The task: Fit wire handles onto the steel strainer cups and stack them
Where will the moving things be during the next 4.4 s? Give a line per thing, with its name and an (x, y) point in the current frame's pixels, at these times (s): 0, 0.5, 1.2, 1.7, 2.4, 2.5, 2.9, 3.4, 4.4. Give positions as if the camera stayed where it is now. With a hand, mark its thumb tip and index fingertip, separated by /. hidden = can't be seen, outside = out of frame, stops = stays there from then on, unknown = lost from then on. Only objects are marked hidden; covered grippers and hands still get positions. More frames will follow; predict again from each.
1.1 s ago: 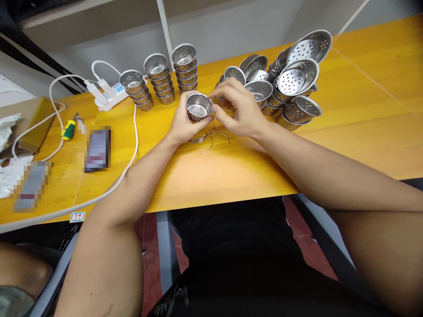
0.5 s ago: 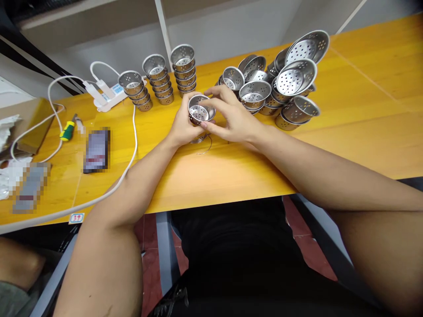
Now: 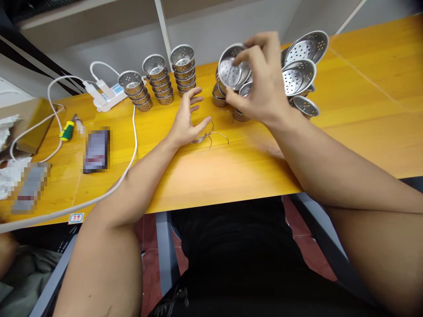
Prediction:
single perforated steel strainer cup: (182, 57) (182, 57) (182, 57) (178, 58) (184, 40) (185, 48) (202, 98) (204, 104) (198, 108)
short stack of steel strainer cups: (184, 72) (184, 72) (184, 72) (181, 73) (181, 57) (179, 64) (193, 105) (174, 96) (177, 96)
bunch of thin curved wire handles: (211, 137) (211, 137) (211, 137) (211, 137) (211, 137) (211, 137) (211, 137) (211, 137) (193, 137)
left hand: (207, 121)/(199, 89) (206, 122)/(201, 96) (204, 118)/(199, 97) (196, 116)/(190, 99) (198, 119)/(189, 94) (200, 120)/(189, 94) (207, 120)/(195, 87) (189, 99)/(168, 84) (189, 99)/(171, 84)
right hand: (227, 92)/(224, 69) (232, 84)/(232, 82) (202, 102)/(194, 67) (173, 81)/(180, 37) (173, 72)/(183, 32) (171, 74)/(185, 43) (188, 119)/(194, 89) (198, 121)/(199, 86) (195, 143)/(195, 138)

